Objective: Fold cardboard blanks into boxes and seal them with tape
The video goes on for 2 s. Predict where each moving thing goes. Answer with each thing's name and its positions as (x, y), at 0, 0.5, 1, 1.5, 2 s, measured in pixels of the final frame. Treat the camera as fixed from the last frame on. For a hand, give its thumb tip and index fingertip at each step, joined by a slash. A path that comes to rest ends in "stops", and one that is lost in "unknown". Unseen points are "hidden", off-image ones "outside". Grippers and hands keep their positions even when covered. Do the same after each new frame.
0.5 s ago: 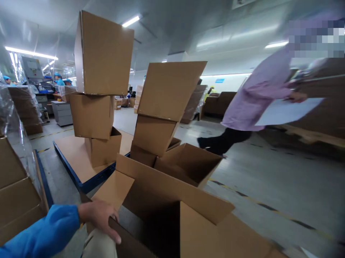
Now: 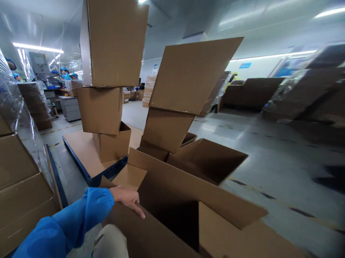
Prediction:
brown cardboard box: (177, 217) (176, 216) (170, 209) (171, 223) (170, 227)

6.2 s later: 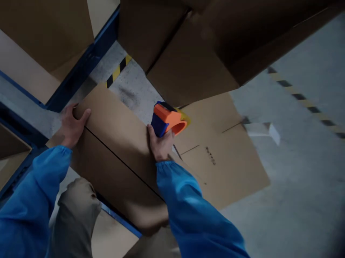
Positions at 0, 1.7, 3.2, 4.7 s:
orange and blue tape dispenser: hidden (154, 142) (106, 163) (110, 159)
left hand: (89, 110)/(79, 103) (106, 130)/(89, 126) (94, 142)/(101, 147) (57, 68)/(65, 70)

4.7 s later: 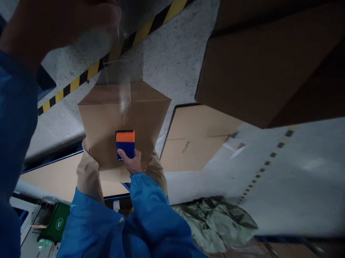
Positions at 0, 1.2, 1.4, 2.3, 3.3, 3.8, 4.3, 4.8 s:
orange and blue tape dispenser: (126, 144) (122, 146) (123, 146) (122, 145) (124, 167) (124, 179) (122, 172) (120, 165)
left hand: (121, 23)/(123, 11) (122, 47)/(122, 53) (118, 53)/(117, 57) (131, 105)/(128, 95) (137, 120)/(148, 106) (141, 134)/(153, 125) (142, 131)/(151, 121) (135, 138)/(145, 129)
right hand: (119, 150)/(123, 155) (115, 148)/(119, 154) (115, 149)/(120, 154) (115, 148)/(118, 155) (119, 166)/(120, 173) (119, 179)/(120, 186) unknown

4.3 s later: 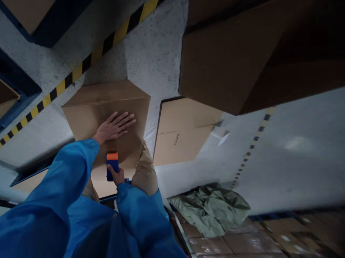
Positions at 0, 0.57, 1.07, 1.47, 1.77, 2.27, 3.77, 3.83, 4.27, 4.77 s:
brown cardboard box: (109, 122) (107, 124) (109, 130) (109, 123) (116, 118) (117, 120) (112, 118) (112, 116) (108, 119) (118, 109)
orange and blue tape dispenser: (114, 172) (112, 165) (114, 166) (116, 165) (121, 175) (126, 198) hidden (122, 175) (139, 184) (161, 174)
left hand: (127, 131)/(134, 120) (121, 137)/(130, 128) (127, 139)/(133, 127) (132, 140)/(137, 126) (137, 139)/(140, 123) (135, 133)/(140, 117) (129, 174)/(135, 169) (129, 174)/(134, 169) (122, 162)/(119, 152) (114, 145)/(96, 137)

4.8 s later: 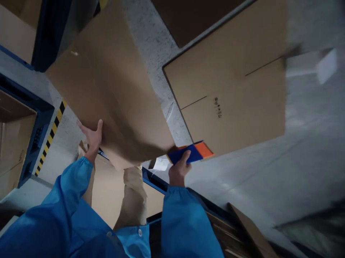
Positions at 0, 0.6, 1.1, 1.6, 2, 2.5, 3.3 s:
brown cardboard box: (111, 97) (112, 91) (114, 87) stops
orange and blue tape dispenser: (190, 153) (139, 156) (105, 153) (123, 179) (150, 212) (128, 198) (128, 185)
left hand: (101, 122)/(80, 117) (115, 119)/(119, 113) (74, 132)/(86, 135) (141, 155)/(137, 159) (271, 147)/(262, 144) (236, 138)/(233, 131) (221, 130)/(216, 116)
right hand: (190, 151)/(181, 151) (126, 159)/(133, 165) (88, 160)/(101, 161) (112, 180)/(112, 187) (143, 210)/(127, 208) (122, 196)/(112, 204) (122, 180)/(114, 187)

